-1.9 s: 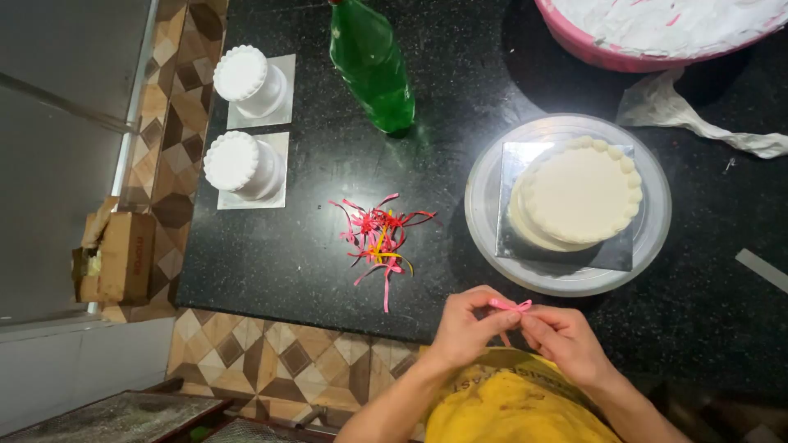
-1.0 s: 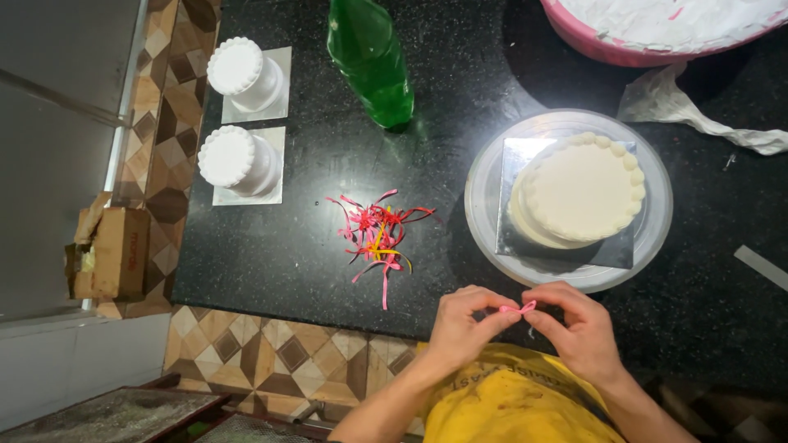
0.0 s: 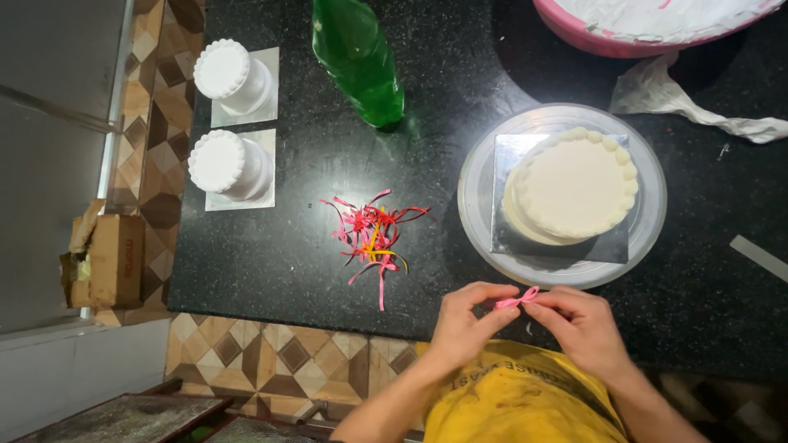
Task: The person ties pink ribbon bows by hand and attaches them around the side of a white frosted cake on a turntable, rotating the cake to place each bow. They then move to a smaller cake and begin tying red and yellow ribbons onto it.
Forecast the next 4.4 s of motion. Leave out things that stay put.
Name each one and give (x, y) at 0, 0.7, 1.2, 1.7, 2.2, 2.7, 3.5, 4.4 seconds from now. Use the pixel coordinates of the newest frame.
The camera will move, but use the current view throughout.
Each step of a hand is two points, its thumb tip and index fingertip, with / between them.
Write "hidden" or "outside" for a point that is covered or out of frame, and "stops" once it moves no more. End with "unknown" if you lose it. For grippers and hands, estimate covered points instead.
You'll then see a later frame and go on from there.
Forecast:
left hand: (514, 311)/(514, 293) (517, 300)/(519, 298) (509, 306)/(510, 299) (515, 310)/(515, 305) (503, 292)/(503, 293) (501, 297)/(505, 295) (522, 307)/(524, 300) (525, 309)/(528, 304)
right hand: (532, 309)/(530, 301) (502, 317)/(511, 294) (521, 312)/(520, 305) (509, 332)/(521, 311) (527, 312)/(533, 324) (540, 318)/(543, 333) (532, 315)/(536, 305) (543, 320)/(545, 300)

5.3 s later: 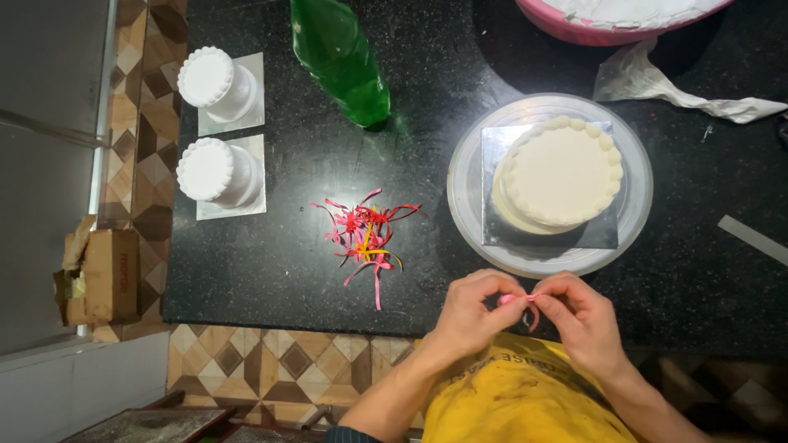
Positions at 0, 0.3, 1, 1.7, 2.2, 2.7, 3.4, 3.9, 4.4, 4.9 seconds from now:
pink ribbon bow: (526, 300) (532, 293) (535, 295) (529, 288) (539, 290) (545, 287) (537, 295) (539, 296) (566, 284) (571, 307)
left hand: (522, 303)/(518, 291) (526, 303)/(525, 290) (533, 301)/(534, 296) (522, 291)/(527, 288) (529, 296)/(534, 291) (538, 302)/(538, 297) (535, 298)/(526, 290) (530, 303)/(527, 291) (539, 299)/(535, 290) (519, 284)/(523, 275)
right hand: (541, 300)/(536, 299) (548, 299)/(544, 275) (549, 303)/(545, 296) (539, 304)/(541, 289) (547, 303)/(546, 288) (551, 292)/(546, 290) (538, 309)/(537, 299) (535, 310)/(537, 302) (570, 291)/(568, 286) (577, 311)/(571, 307)

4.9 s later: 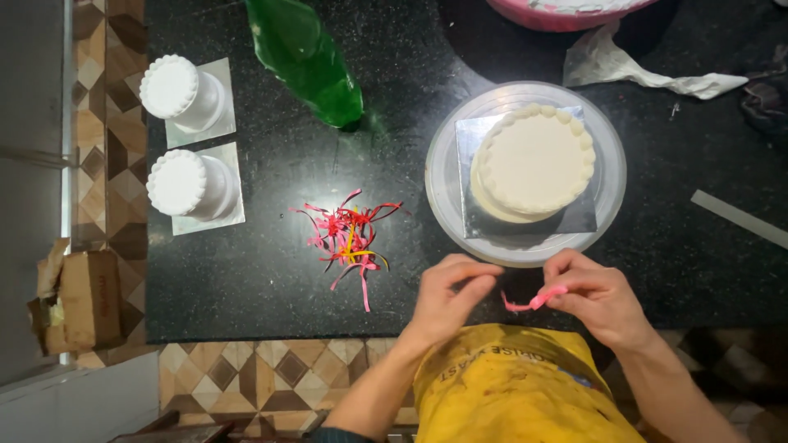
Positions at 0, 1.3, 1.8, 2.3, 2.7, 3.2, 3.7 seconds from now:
pink ribbon bow: (542, 298) (522, 288) (515, 301) (515, 295) (536, 278) (536, 290) (537, 266)
left hand: (490, 281)/(493, 271) (515, 290)/(517, 275) (511, 302)/(507, 294) (510, 303)/(507, 292) (515, 287)/(523, 284) (532, 295)/(536, 287) (516, 277)/(512, 267)
right hand: (548, 302)/(542, 298) (528, 300)/(529, 291) (520, 312)/(521, 303) (522, 310)/(522, 302) (543, 285)/(537, 279) (545, 284)/(525, 268) (542, 274)/(539, 268)

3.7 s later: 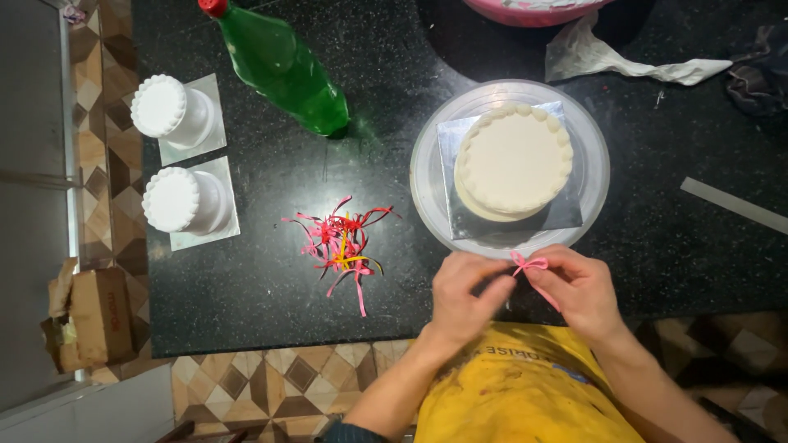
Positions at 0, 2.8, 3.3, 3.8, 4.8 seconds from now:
pink ribbon bow: (527, 265) hidden hidden hidden (551, 249)
cream frosted cake on silver board: (513, 164) (513, 164) (513, 164) (513, 164) (474, 166)
round white turntable: (510, 172) (510, 172) (510, 172) (510, 172) (476, 181)
left hand: (504, 278)/(500, 268) (417, 257)/(393, 242) (418, 265)/(396, 251) (456, 232)/(450, 218) (432, 244)/(414, 215)

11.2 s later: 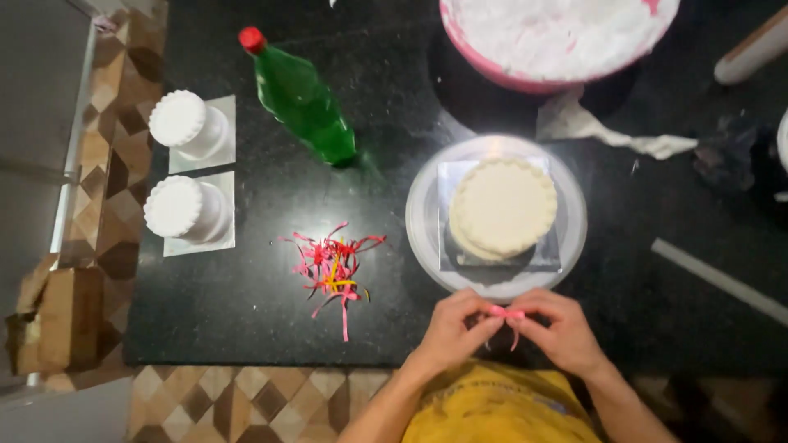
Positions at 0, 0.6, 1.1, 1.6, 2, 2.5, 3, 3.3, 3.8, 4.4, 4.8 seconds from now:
pink ribbon bow: (507, 315) (501, 278) (509, 261) stops
left hand: (498, 323)/(497, 314) (491, 283)/(485, 280) (492, 268)/(489, 265) (493, 267)/(490, 262) (489, 270)/(481, 261) (487, 274)/(472, 265) (500, 280)/(483, 272) (504, 281)/(486, 273) (504, 271)/(486, 268) (496, 269)/(479, 266) (489, 264)/(476, 267)
right hand: (514, 320)/(511, 313) (510, 286)/(511, 279) (512, 267)/(517, 262) (514, 262)/(522, 260) (525, 274)/(532, 265) (512, 271)/(516, 267) (522, 268)/(527, 262) (516, 265)/(523, 264) (522, 267)/(528, 263) (520, 286)/(510, 267) (489, 282)/(493, 274)

